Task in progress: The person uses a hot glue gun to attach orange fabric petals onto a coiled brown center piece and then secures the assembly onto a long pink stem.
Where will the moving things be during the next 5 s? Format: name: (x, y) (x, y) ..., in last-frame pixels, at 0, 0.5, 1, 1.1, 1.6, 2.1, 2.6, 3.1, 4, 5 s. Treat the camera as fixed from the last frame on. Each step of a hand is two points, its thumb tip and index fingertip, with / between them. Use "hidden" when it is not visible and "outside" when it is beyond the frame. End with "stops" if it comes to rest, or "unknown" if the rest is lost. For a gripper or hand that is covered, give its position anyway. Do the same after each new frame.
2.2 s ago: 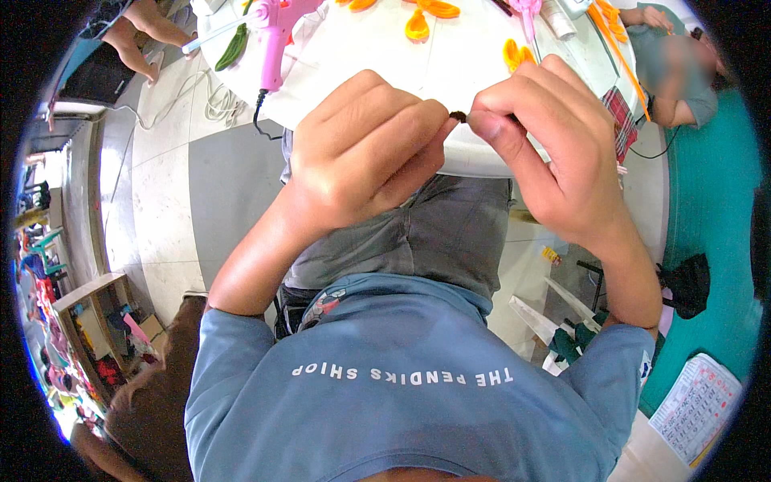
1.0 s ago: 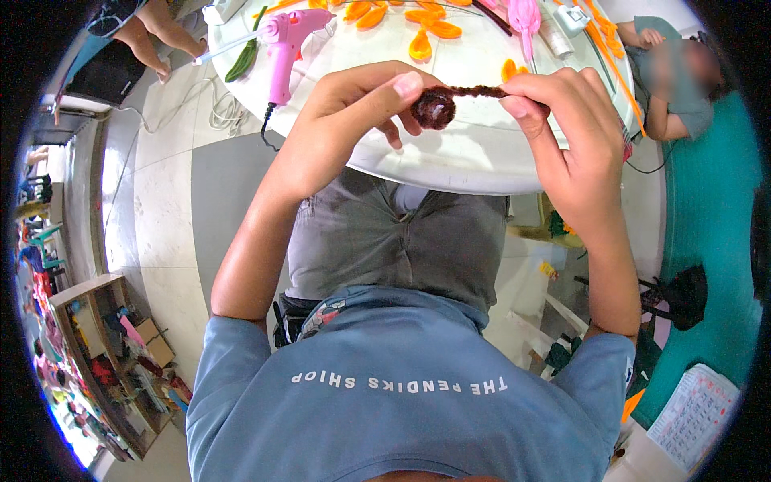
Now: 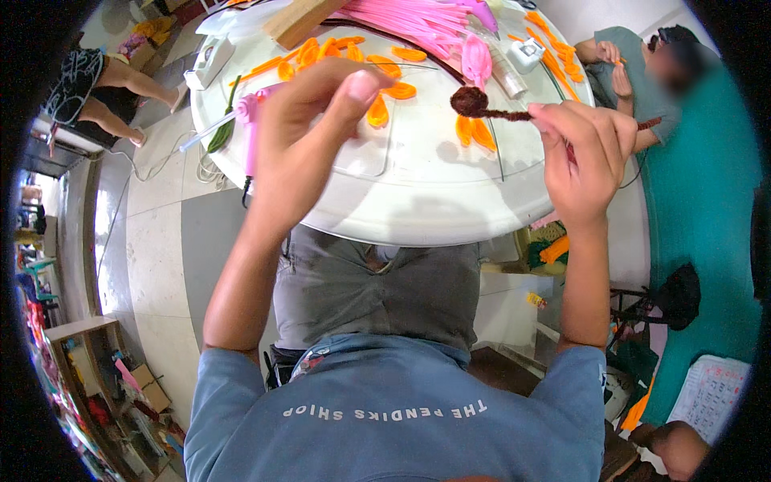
coiled brown pipe cleaner: (470, 102) (413, 95) (392, 94) (387, 89) (388, 90) (395, 82) (402, 83) (403, 80) (424, 91) (502, 89)
pink hot glue gun: (251, 114) (251, 114) (251, 114) (251, 114) (251, 114) (251, 114) (251, 114) (246, 89) (196, 94) (210, 112)
left hand: (373, 84)/(377, 80) (388, 84)/(401, 72) (393, 97)/(389, 86) (385, 92)/(382, 83) (388, 95)/(380, 80) outside (258, 45)/(240, 49) (242, 120)/(225, 126) (218, 132)/(202, 139) (229, 139)/(207, 150)
right hand: (539, 119)/(535, 109) (485, 108)/(474, 97) (412, 107)/(411, 82) (405, 105)/(406, 79) (401, 109)/(406, 86) (412, 99)/(416, 78) (413, 97)/(416, 79) (415, 94)/(418, 76) (303, 105)/(311, 92) (378, 57)/(387, 54)

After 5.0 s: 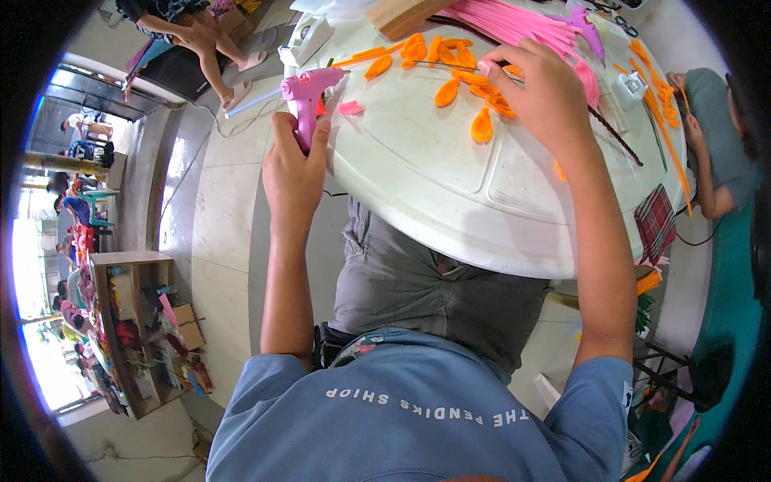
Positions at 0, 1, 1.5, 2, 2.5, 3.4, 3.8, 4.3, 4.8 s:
coiled brown pipe cleaner: (606, 127) (579, 115) (512, 50) (373, 65) (417, 48) (497, 67) stops
pink hot glue gun: (306, 93) (325, 80) (324, 82) (321, 79) (325, 81) (314, 77) (314, 73) (271, 63) (300, 38)
left hand: (323, 121)/(298, 127) (346, 114)/(309, 118) (352, 118)/(312, 116) (347, 114)/(311, 110) (346, 113)/(320, 111) (339, 107)/(307, 111) (338, 99)/(304, 102) (281, 92)/(262, 89) (313, 64)/(289, 65)
right hand: (487, 67)/(495, 64) (430, 62)/(420, 55) (405, 54)/(386, 47) (387, 60)/(382, 55) (433, 50)/(421, 37) (511, 77)/(497, 61) (508, 79)/(496, 65) stops

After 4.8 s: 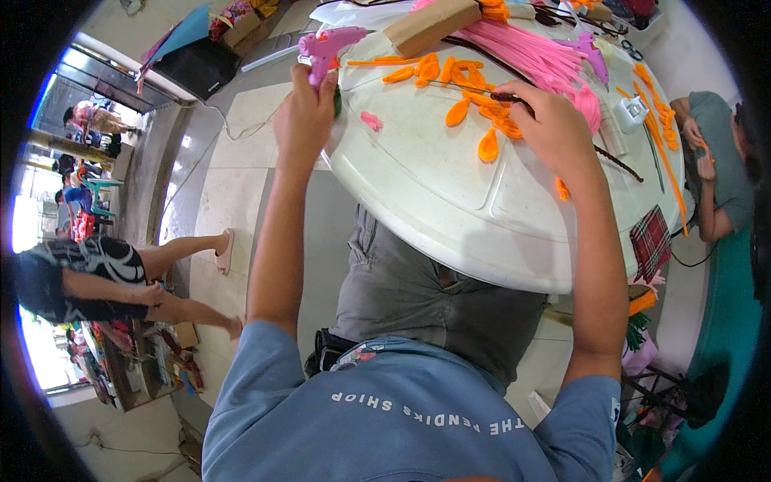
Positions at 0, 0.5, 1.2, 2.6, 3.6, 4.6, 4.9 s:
coiled brown pipe cleaner: (504, 96) (506, 97) (506, 96) (503, 97) (426, 75) (441, 72) (483, 87)
pink hot glue gun: (323, 49) (315, 43) (325, 20) (329, 62) (294, 51) (325, 56) (334, 56)
left hand: (332, 76)/(307, 74) (325, 66)/(315, 70) (334, 34)/(339, 48) (336, 88)/(314, 83) (305, 81)/(298, 87) (332, 82)/(313, 84) (342, 83)/(319, 83)
right hand: (514, 105)/(503, 93) (517, 105)/(505, 95) (517, 104)/(506, 94) (516, 106)/(505, 95) (417, 86)/(433, 75) (445, 81)/(460, 76) (487, 100)/(498, 95)

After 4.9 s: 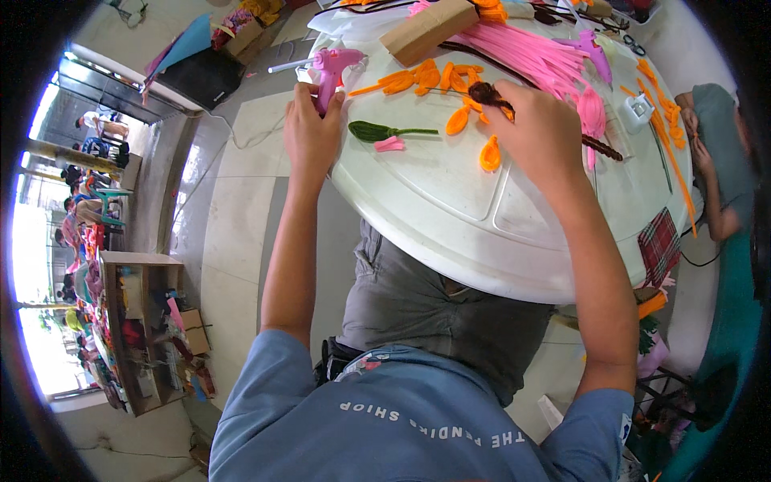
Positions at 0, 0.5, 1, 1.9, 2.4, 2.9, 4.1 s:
coiled brown pipe cleaner: (483, 93) (487, 93) (500, 66) (499, 73) (493, 63) (507, 82) (519, 89)
left hand: (341, 93)/(319, 94) (340, 98)/(312, 95) (386, 100)/(363, 88) (496, 69)/(494, 59) (485, 64)/(485, 50) (504, 73)/(502, 75) (512, 95)/(509, 87)
right hand: (487, 106)/(499, 101) (489, 109)/(500, 100) (502, 92)/(517, 69) (516, 87)/(515, 64) (506, 84)/(509, 60) (522, 83)/(524, 75) (523, 94)/(526, 95)

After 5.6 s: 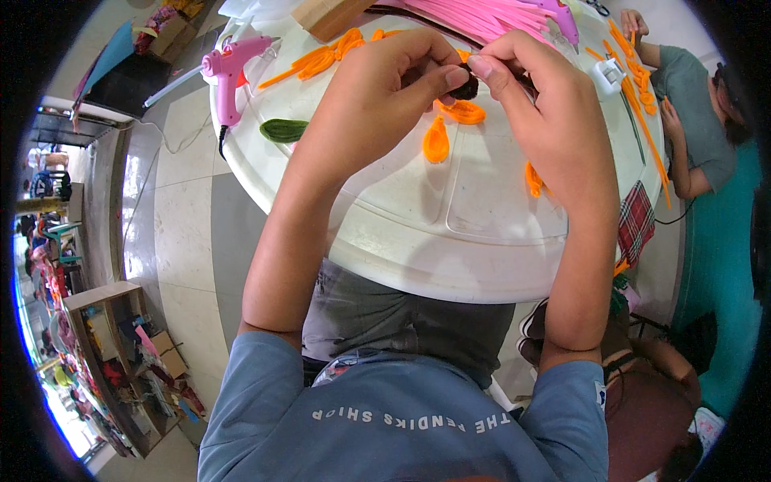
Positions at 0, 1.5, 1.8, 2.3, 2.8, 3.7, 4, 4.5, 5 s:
coiled brown pipe cleaner: (464, 83) (456, 72) (455, 62) (446, 67) (453, 62) (444, 56) (450, 48) (459, 51) (451, 59)
left hand: (460, 74)/(453, 72) (449, 60)/(443, 66) (447, 60)/(439, 51) (434, 58)/(434, 50) (446, 55)/(442, 50) (441, 39)/(439, 47) (439, 36)/(435, 42) (451, 44)/(445, 43) (442, 52)/(440, 48)
right hand: (490, 62)/(497, 63) (473, 67)/(484, 69) (472, 59)/(481, 65) (473, 63)/(480, 71) (473, 65)/(486, 70) (556, 467)/(524, 435) (609, 460)/(585, 439) (597, 215)/(605, 220) (476, 58)/(486, 60)

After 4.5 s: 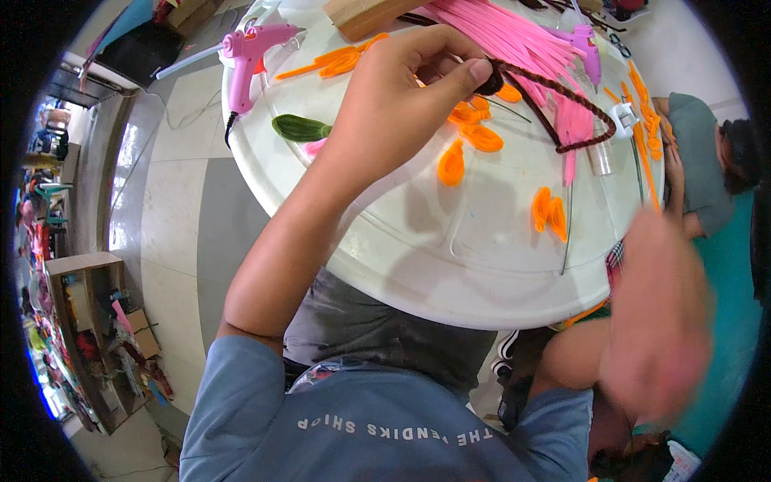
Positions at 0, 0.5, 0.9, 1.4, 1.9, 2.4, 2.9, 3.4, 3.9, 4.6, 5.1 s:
coiled brown pipe cleaner: (489, 78) (480, 85) (487, 54) (494, 75) (504, 88) (499, 90) (499, 81) (498, 81) (497, 78) (491, 75) (483, 74)
left hand: (484, 70)/(476, 68) (472, 77)/(469, 72) (482, 46)/(474, 42) (485, 68)/(479, 67) (499, 81)/(494, 82) (497, 78)/(487, 83) (483, 60)/(486, 76) (482, 72)/(482, 72) (475, 66)/(481, 48) (480, 72)/(479, 55) (480, 73)/(471, 59)
right hand: (596, 258)/(603, 263) (506, 89)/(514, 92) (561, 85)/(566, 75) (554, 75)/(558, 56) (526, 88)/(528, 82) (523, 88)/(527, 80) (522, 87)/(526, 79) (522, 94)/(524, 77) (509, 103)/(520, 67) (495, 108)/(517, 98) (512, 100)/(518, 99)

